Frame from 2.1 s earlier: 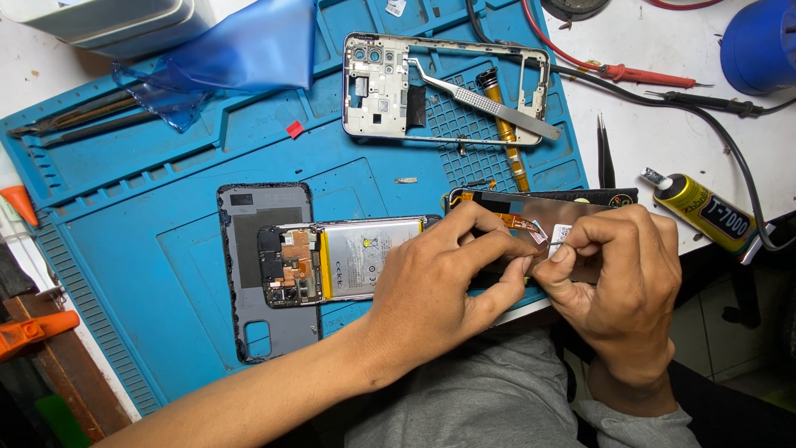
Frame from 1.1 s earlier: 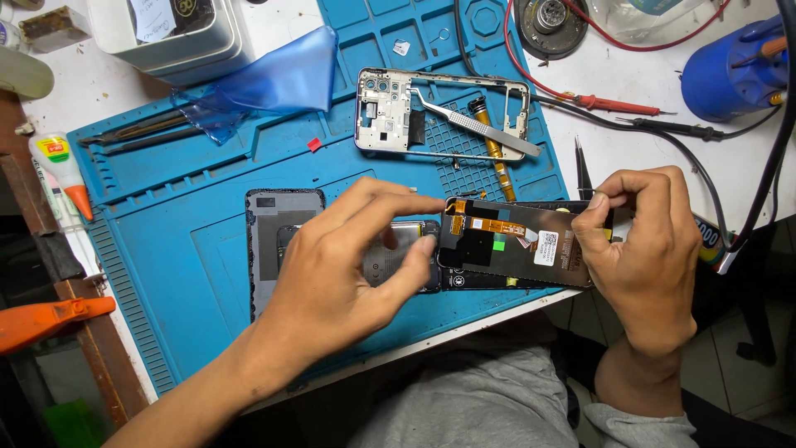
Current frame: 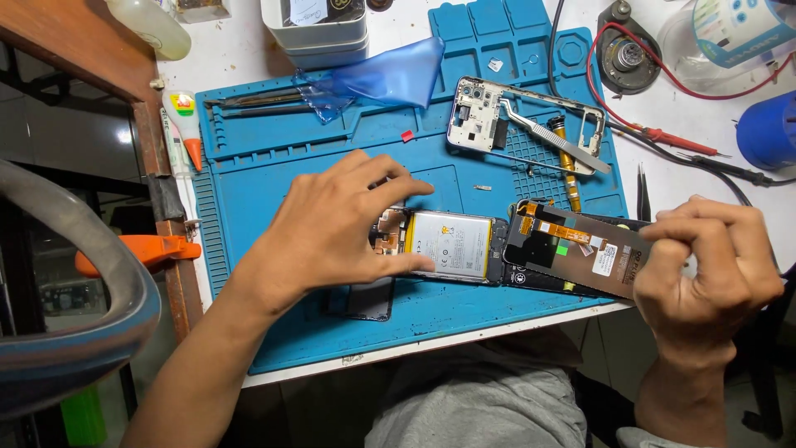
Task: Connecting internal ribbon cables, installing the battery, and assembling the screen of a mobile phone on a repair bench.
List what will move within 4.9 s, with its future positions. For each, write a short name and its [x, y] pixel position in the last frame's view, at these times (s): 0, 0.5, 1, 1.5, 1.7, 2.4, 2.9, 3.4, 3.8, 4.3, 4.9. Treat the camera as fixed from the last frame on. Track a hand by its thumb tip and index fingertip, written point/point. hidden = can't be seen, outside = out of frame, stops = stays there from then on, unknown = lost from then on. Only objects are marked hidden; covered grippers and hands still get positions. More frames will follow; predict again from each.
silver phone battery with yellow edge: [449, 245] [449, 245] [449, 245] [447, 244] [448, 245] [460, 254] [477, 284] [670, 190] [661, 179] [673, 165] [652, 170]
left hand: [429, 271]/[427, 192] [414, 232]/[411, 209] [406, 219]/[388, 220] [394, 202]/[392, 229] [401, 207]/[400, 231] [425, 233]/[414, 228] [405, 291]/[417, 221] [428, 290]/[446, 201] [429, 286]/[451, 199] stops
right hand: [689, 238]/[657, 226] [495, 275]/[507, 234] [458, 284]/[472, 219] [457, 282]/[470, 212] [456, 282]/[467, 210] [453, 286]/[471, 223] [498, 293]/[511, 286] [675, 195]/[719, 191] [683, 187]/[716, 168] [706, 185]/[736, 142] [676, 202]/[708, 147]

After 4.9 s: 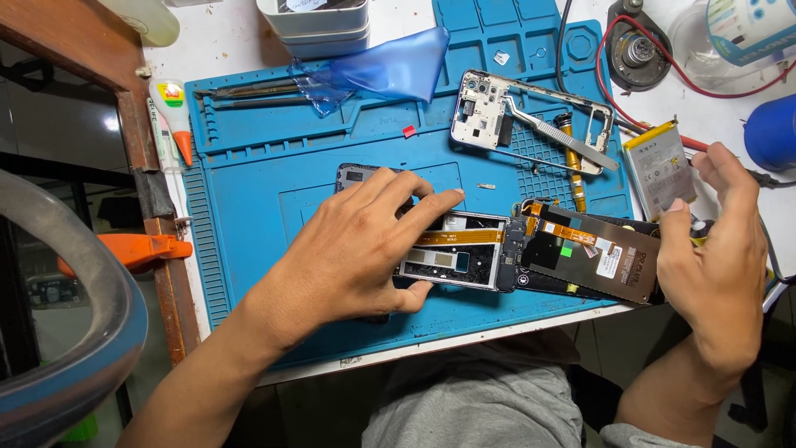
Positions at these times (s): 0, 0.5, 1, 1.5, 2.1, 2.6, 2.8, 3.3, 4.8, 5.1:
phone chassis: [435, 248] [434, 252] [436, 262] [466, 260] [460, 282] [456, 293] [452, 297] [453, 299] [446, 305] [445, 305]
small red tape tab: hidden hidden hidden [498, 190] [487, 218] [472, 224] [464, 225] hidden [452, 216] [449, 218]
left hand: [430, 283]/[454, 194] [426, 281]/[465, 198] [457, 324]/[476, 190] [369, 158]/[472, 159] [450, 222]/[452, 161] [476, 244]/[465, 186] [465, 237]/[468, 196] [452, 245]/[476, 219] [449, 208]/[469, 182] [446, 218]/[451, 169]
right hand: [683, 204]/[718, 149] [469, 322]/[497, 262] [460, 304]/[459, 243] [525, 282]/[440, 266] [512, 292]/[439, 279] [507, 304]/[433, 298] [505, 307]/[431, 300] [504, 308]/[427, 308] [499, 306]/[418, 318] [497, 307]/[421, 313]

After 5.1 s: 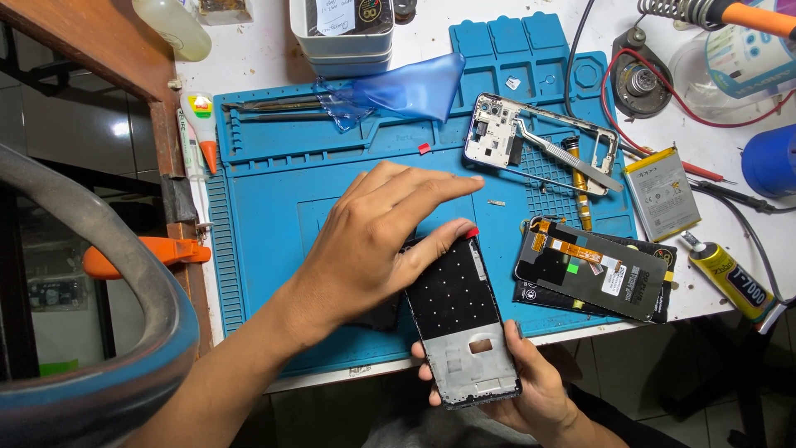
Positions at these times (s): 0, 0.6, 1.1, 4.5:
phone chassis: [458, 317] [501, 300] [519, 261] [479, 295]
small red tape tab: [471, 231] [422, 229] hidden hidden
left hand: [468, 231]/[475, 185] [435, 200]/[426, 203] [483, 255]/[478, 207] [484, 268]/[495, 234]
right hand: [510, 320]/[433, 324] [559, 305]/[474, 299] [575, 274]/[496, 253] unknown

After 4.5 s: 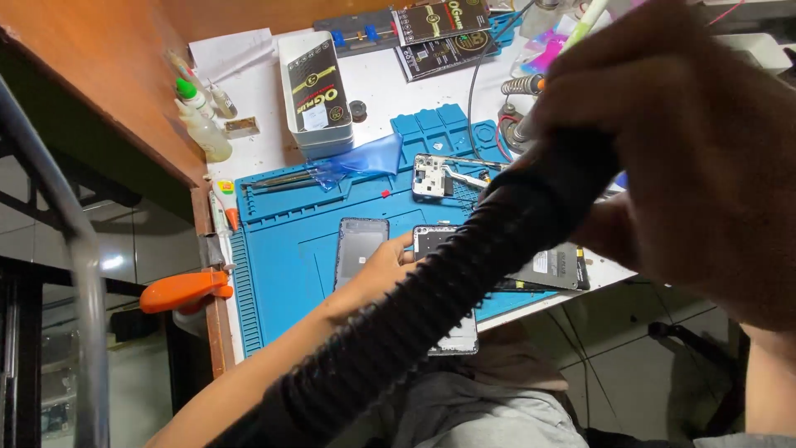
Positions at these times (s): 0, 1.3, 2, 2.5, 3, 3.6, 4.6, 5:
phone chassis: [444, 289] [427, 286] [426, 284] [426, 284] [424, 283] stops
black hot air gun with hose: hidden [446, 159] [445, 158] [444, 162] [441, 170] [441, 180] [442, 194] [443, 196]
left hand: [441, 264]/[447, 243] [423, 254]/[423, 256] [423, 253]/[422, 257] [422, 252]/[422, 257] [420, 251]/[423, 253] [421, 250]/[413, 254] [423, 246]/[413, 253] [420, 248]/[422, 246]

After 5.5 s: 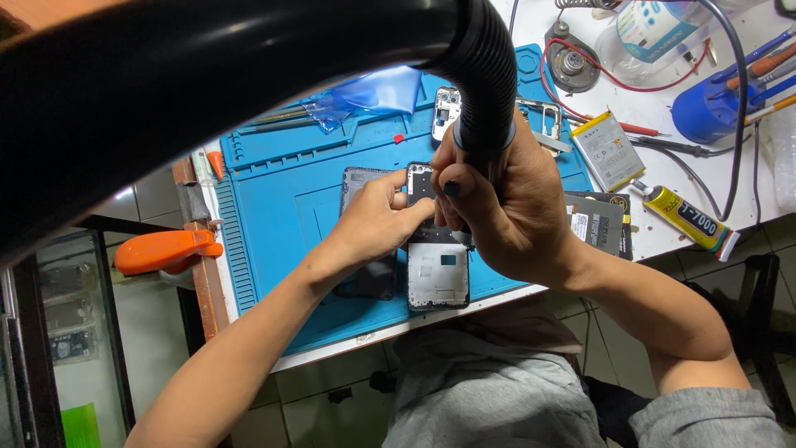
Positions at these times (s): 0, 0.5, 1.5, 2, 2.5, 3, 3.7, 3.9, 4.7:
phone chassis: [438, 239] [432, 237] [427, 234] [422, 227] [420, 226] [418, 224] [415, 225] [413, 225] [410, 215]
black hot air gun with hose: [480, 162] [471, 181] [475, 194] [474, 212] [476, 218] [476, 220] [473, 220] [474, 220] [465, 216]
left hand: [430, 203]/[432, 205] [437, 192]/[411, 204] [424, 196]/[422, 199] [419, 196]/[426, 190] [417, 194]/[413, 198] [415, 193]/[409, 198] [415, 191]/[386, 207] [416, 188]/[390, 209] [413, 185]/[406, 188]
right hand: [456, 175]/[447, 168] [451, 199]/[439, 183] [455, 209]/[442, 192] [456, 224]/[439, 212] [457, 231]/[443, 216] [455, 231]/[442, 215] [453, 233]/[435, 217] [453, 233]/[431, 219] [443, 230]/[422, 217]

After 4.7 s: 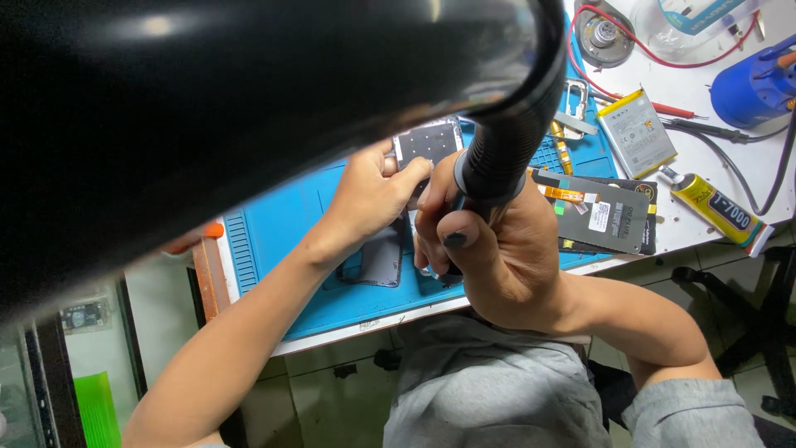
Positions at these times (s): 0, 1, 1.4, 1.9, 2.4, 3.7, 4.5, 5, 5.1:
phone chassis: [418, 199] [421, 188] [421, 190] [422, 190] [427, 192] [421, 188] [418, 193] [431, 197] [434, 198]
black hot air gun with hose: [479, 205] [469, 187] [478, 185] [484, 181] [496, 177] [500, 169] [492, 136] [494, 108] [497, 96]
left hand: [422, 166]/[415, 169] [417, 160]/[433, 143] [420, 162]/[433, 148] [421, 166]/[431, 157] [424, 163]/[432, 146] [421, 160]/[432, 150] [420, 155]/[430, 154] [428, 143]/[418, 162] [426, 144]/[428, 153]
right hand: [453, 222]/[430, 204] [443, 206]/[424, 195] [453, 204]/[430, 192] [459, 202]/[436, 188] [472, 198]/[448, 186] [479, 189]/[443, 180] [484, 140]/[450, 140] [498, 78]/[457, 86] [501, 65]/[456, 77]

